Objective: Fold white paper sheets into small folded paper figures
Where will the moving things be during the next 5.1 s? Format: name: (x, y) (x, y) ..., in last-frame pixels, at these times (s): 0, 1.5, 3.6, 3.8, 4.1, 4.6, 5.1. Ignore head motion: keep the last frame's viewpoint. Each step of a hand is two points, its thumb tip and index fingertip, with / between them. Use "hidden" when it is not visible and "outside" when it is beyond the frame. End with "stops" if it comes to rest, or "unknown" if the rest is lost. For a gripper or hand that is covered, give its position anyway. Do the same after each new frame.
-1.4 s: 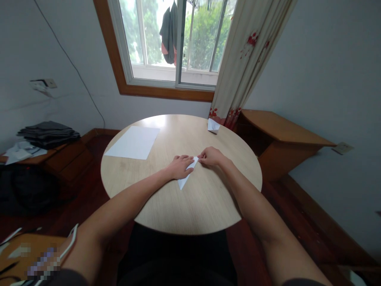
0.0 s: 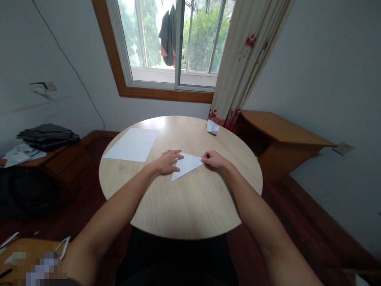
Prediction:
folded white paper: (187, 164) (190, 151) (190, 159) (187, 162) stops
left hand: (180, 170)/(183, 158) (185, 160)/(185, 155) (181, 152)/(184, 150) unknown
right hand: (202, 161)/(203, 161) (192, 152)/(193, 144) (196, 155)/(189, 149) (194, 157)/(187, 153) (192, 158)/(185, 156) (192, 160)/(185, 157) (197, 147)/(190, 154)

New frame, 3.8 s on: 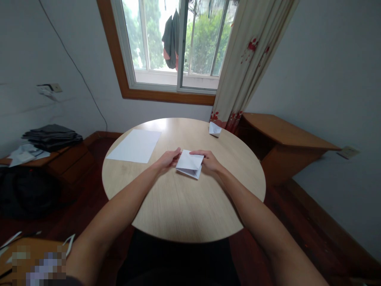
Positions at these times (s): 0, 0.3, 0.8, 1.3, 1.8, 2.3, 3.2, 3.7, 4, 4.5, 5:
folded white paper: (190, 164) (189, 167) (188, 168) (189, 166) (188, 168) (188, 168) (188, 171) (190, 173) (188, 169) (189, 168) (190, 161)
right hand: (197, 159)/(190, 155) (195, 161)/(188, 158) (195, 162)/(187, 160) (200, 149)/(193, 156) (193, 164)/(193, 163) (193, 163)/(194, 162) (193, 161)/(194, 164) (191, 160)/(192, 162) (194, 156)/(195, 162) (196, 157)/(198, 163) (198, 151)/(200, 158)

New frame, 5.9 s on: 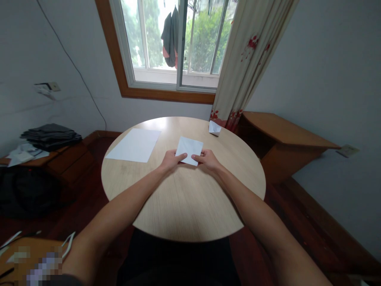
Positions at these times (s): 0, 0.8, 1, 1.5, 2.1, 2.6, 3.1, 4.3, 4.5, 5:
folded white paper: (189, 151) (191, 148) (191, 149) (193, 148) (194, 147) (192, 151) (190, 154) (193, 173) (191, 176) (190, 178)
left hand: (189, 154)/(186, 154) (185, 151)/(184, 153) (185, 151)/(184, 155) (186, 152)/(184, 155) (187, 155)/(184, 158) (184, 152)/(182, 157) (183, 149)/(181, 154) (188, 160)/(184, 165) (190, 162)/(187, 167) (190, 164)/(186, 168)
right hand: (192, 157)/(192, 155) (194, 157)/(195, 156) (195, 157)/(196, 156) (197, 156)/(198, 156) (199, 154)/(200, 155) (197, 157)/(198, 158) (196, 160)/(197, 160) (193, 161)/(196, 163) stops

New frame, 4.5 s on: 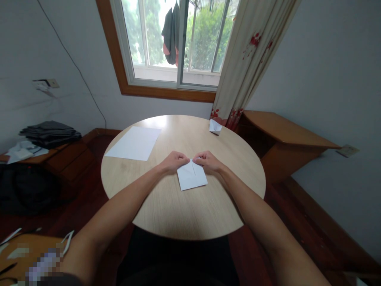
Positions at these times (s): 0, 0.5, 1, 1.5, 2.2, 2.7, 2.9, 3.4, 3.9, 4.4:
left hand: (190, 161)/(187, 165) (190, 163)/(187, 167) (190, 159)/(188, 163) (191, 162)/(188, 166) (190, 161)/(188, 166) (191, 162)/(188, 166) (191, 162)/(189, 166) (191, 162)/(188, 166) (191, 162)/(188, 167) (195, 155)/(188, 166)

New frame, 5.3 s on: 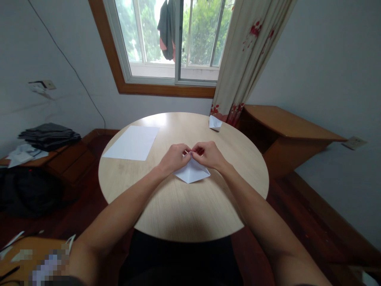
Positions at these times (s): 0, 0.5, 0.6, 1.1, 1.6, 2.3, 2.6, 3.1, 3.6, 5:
folded white paper: (192, 170) (192, 171) (192, 169) (192, 169) (193, 168) (195, 170) (195, 170) (196, 167) (197, 159) (193, 159)
left hand: (190, 154)/(192, 153) (189, 154)/(190, 156) (189, 153)/(190, 155) (190, 151)/(190, 153) (192, 150)/(191, 153) (192, 151)/(190, 157) (192, 151)/(190, 155) (193, 151)/(190, 154) (196, 161)/(193, 163) (187, 152)/(185, 147)
right hand: (193, 154)/(192, 155) (193, 155)/(192, 156) (193, 155)/(191, 155) (192, 150)/(193, 152) (195, 153)/(196, 158) (194, 157)/(197, 159) (195, 156)/(197, 158) (197, 155)/(199, 158) (201, 148)/(202, 152) (200, 150)/(199, 144)

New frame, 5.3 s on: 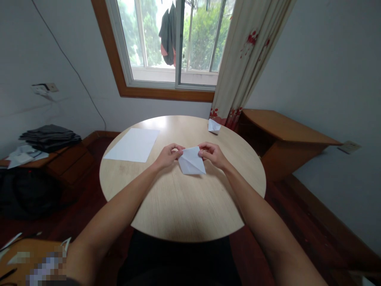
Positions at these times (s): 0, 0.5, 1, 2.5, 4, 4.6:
folded white paper: (192, 161) (191, 167) (190, 172) (192, 157) stops
left hand: (185, 152)/(181, 153) (186, 154)/(182, 156) (187, 155)/(183, 158) (191, 153)/(191, 152) stops
right hand: (198, 152)/(197, 149) (198, 155)/(198, 154) (199, 160)/(202, 159) (192, 150)/(195, 150) stops

